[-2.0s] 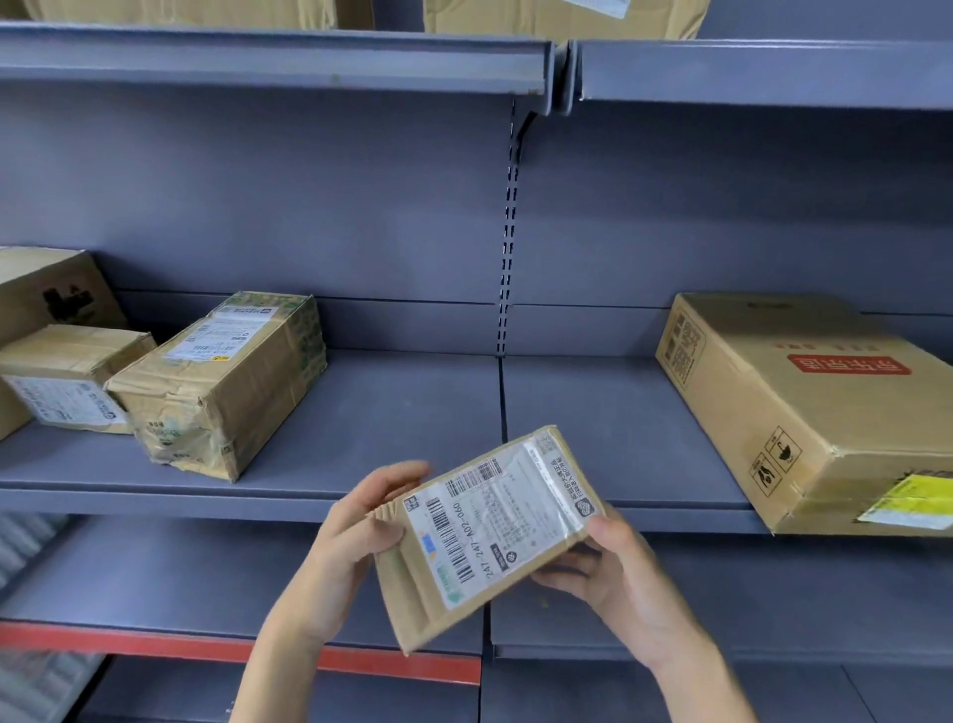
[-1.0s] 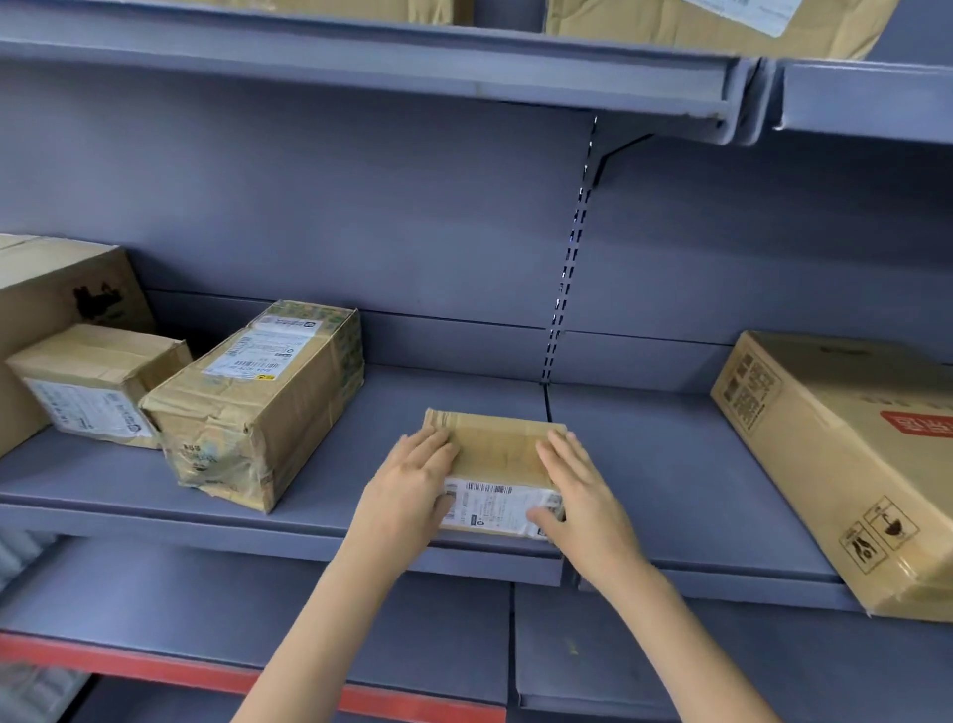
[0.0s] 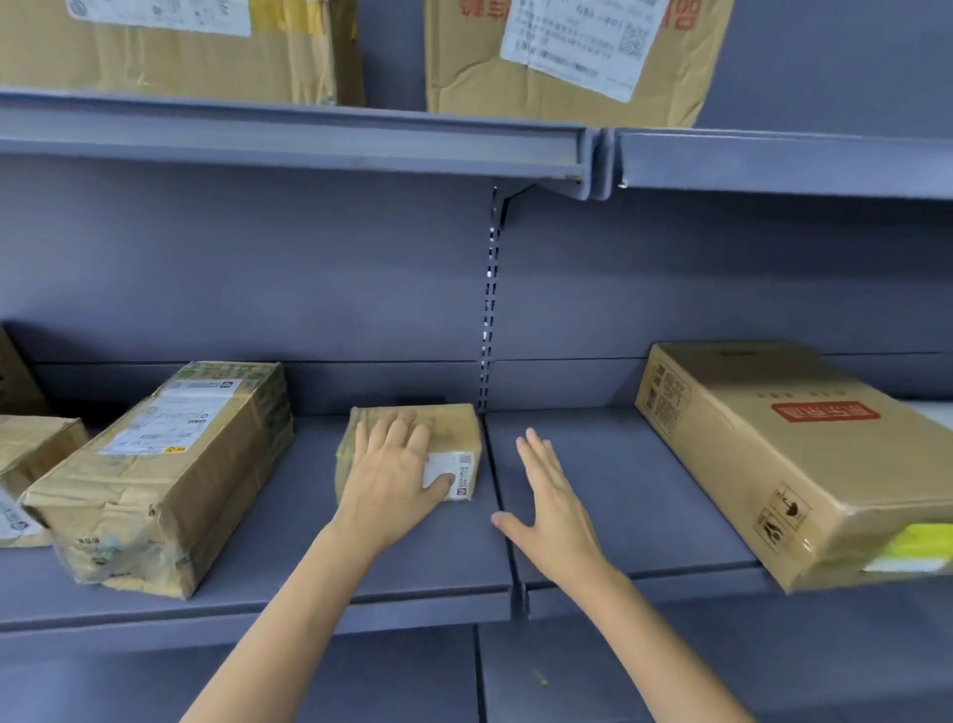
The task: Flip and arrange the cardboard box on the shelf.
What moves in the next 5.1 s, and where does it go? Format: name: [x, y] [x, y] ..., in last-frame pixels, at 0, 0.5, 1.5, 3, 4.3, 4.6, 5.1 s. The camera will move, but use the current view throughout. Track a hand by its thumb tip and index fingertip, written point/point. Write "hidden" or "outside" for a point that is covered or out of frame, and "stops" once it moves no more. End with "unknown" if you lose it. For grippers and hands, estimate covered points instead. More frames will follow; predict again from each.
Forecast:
large cardboard box with red logo and yellow sticker: [804, 455] [804, 455] [804, 455] [804, 455] [770, 456] [782, 449] [901, 388]
left hand: [448, 469]/[428, 415] [724, 620]/[689, 549] outside outside/[891, 602] [836, 576]/[813, 525] [878, 555]/[913, 507] outside
right hand: [491, 507]/[518, 428] [760, 622]/[779, 546] outside/[867, 716] outside outside outside outside

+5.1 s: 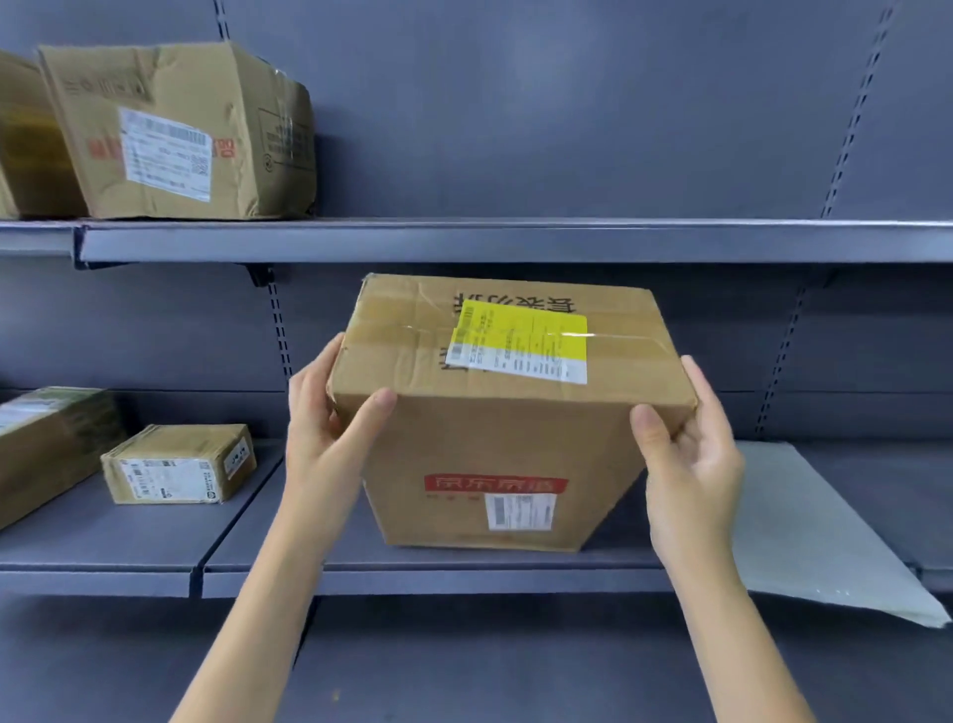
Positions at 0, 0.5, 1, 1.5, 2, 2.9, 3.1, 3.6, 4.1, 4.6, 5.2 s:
large cardboard box with red logo and yellow sticker: [506, 410] [488, 450] [486, 449] [490, 455] [488, 503] [550, 482] [543, 478] [535, 476] [443, 479] [390, 525] [382, 505]
left hand: [389, 398]/[358, 333] [406, 412]/[357, 372] [426, 510]/[379, 484] [382, 509]/[345, 463] [377, 506]/[353, 445] [476, 467]/[506, 387] [469, 480]/[473, 380] [450, 511]/[374, 460] [335, 501]/[285, 471] [294, 510]/[256, 479] [311, 545]/[275, 465]
right hand: [637, 406]/[684, 354] [582, 409]/[616, 365] [548, 512]/[571, 486] [538, 564]/[553, 544] [504, 636]/[509, 627] [492, 582]/[477, 589] [545, 590]/[536, 603] [643, 515]/[695, 492] [552, 519]/[571, 476] [476, 534]/[505, 485] [417, 529]/[441, 459]

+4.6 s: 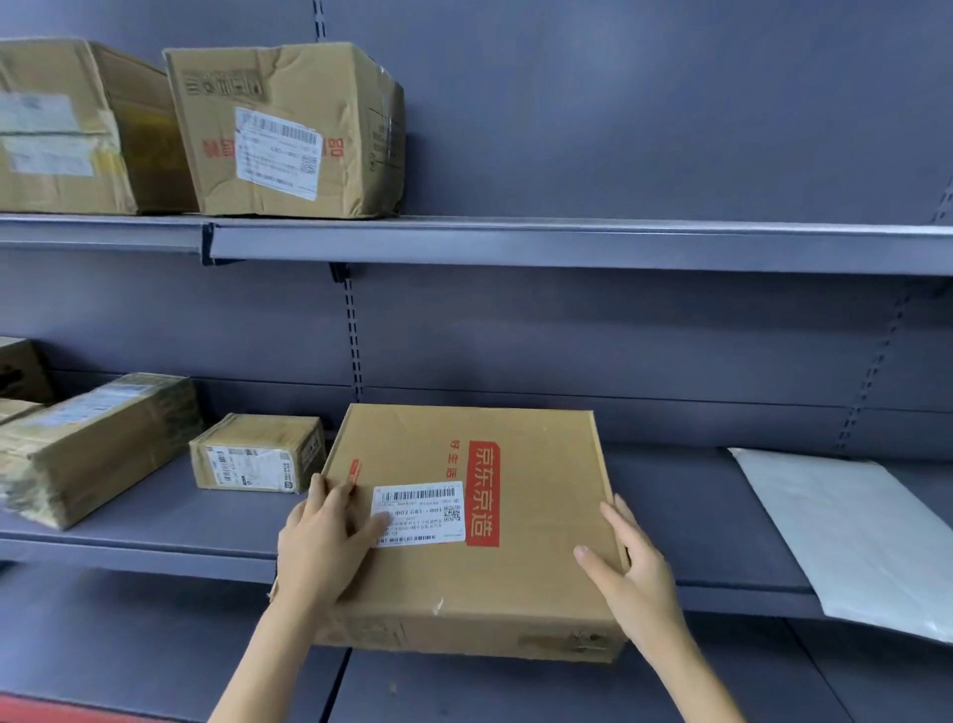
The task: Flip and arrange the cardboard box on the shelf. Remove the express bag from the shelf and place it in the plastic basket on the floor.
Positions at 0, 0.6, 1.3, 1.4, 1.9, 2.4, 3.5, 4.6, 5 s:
large cardboard box with red logo and yellow sticker: [462, 525] [452, 503] [457, 468] [456, 467] [453, 460] stops
white plastic express bag: [856, 540] [856, 540] [856, 540] [856, 540] [856, 540] [856, 540] [856, 540] [897, 475] [925, 500]
left hand: [387, 508]/[346, 474] [404, 543]/[364, 461] [411, 499]/[380, 432] [412, 496]/[382, 431] [435, 478]/[421, 418] [574, 575]/[566, 503] [852, 616]/[811, 553] [798, 547]/[769, 484] [854, 512]/[727, 435]
right hand: [573, 544]/[598, 495] [509, 535]/[530, 464] [504, 490]/[525, 437] [505, 487]/[526, 435] [526, 486]/[539, 444] [660, 620]/[668, 570] outside outside outside

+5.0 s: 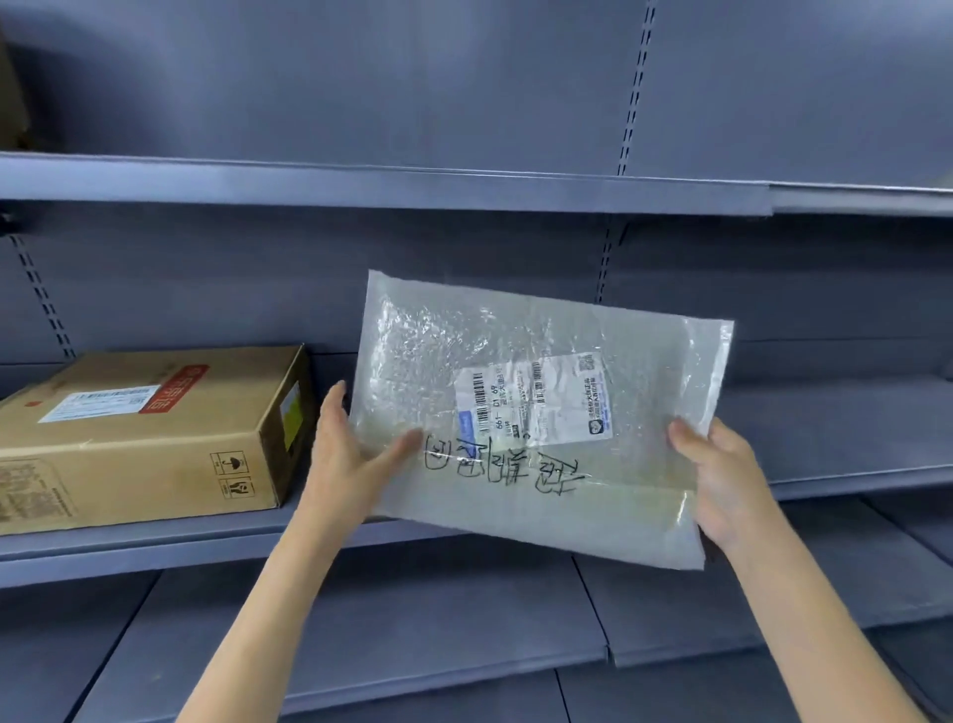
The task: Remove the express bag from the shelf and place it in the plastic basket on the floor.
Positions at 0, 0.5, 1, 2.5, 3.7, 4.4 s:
white plastic express bag: [536, 417] [524, 431] [478, 479] [437, 507] outside outside
left hand: [424, 435]/[348, 377] [405, 453]/[377, 420] [398, 396]/[386, 336] [260, 586]/[229, 506] outside outside
right hand: [663, 420]/[656, 411] [661, 452]/[686, 419] [547, 483]/[543, 463] [600, 658]/[579, 604] outside outside

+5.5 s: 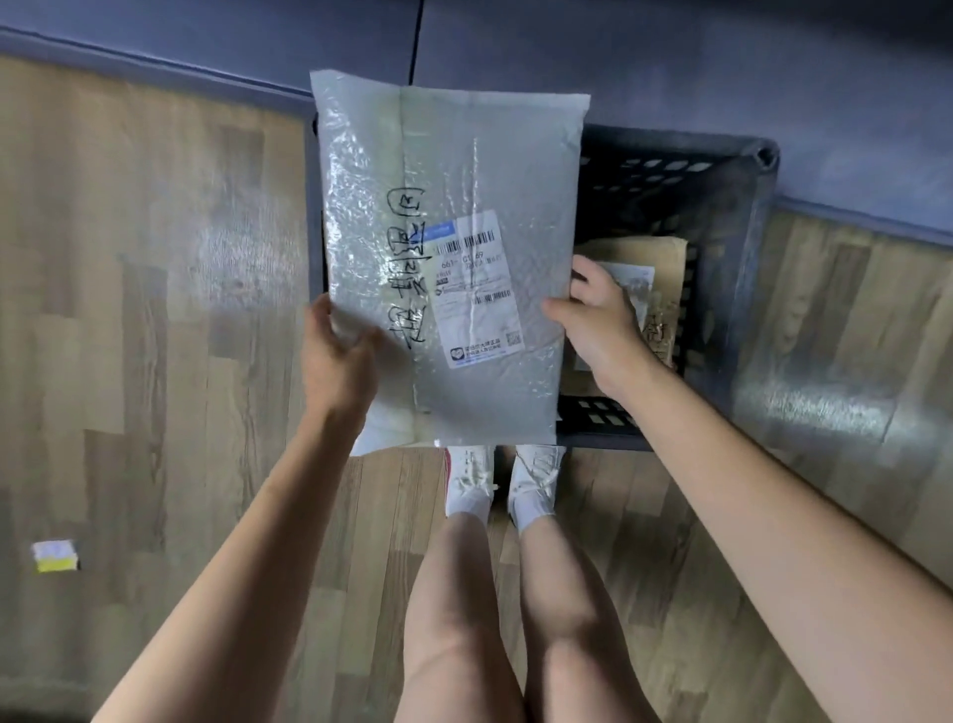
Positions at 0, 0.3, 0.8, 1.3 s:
white plastic express bag: [450, 268] [434, 264] stops
left hand: [375, 331]/[337, 297] [358, 326]/[322, 290] [445, 346]/[403, 235] [442, 344]/[405, 244]
right hand: [543, 303]/[549, 259] [517, 315]/[515, 268] [475, 348]/[483, 244] [480, 346]/[485, 245]

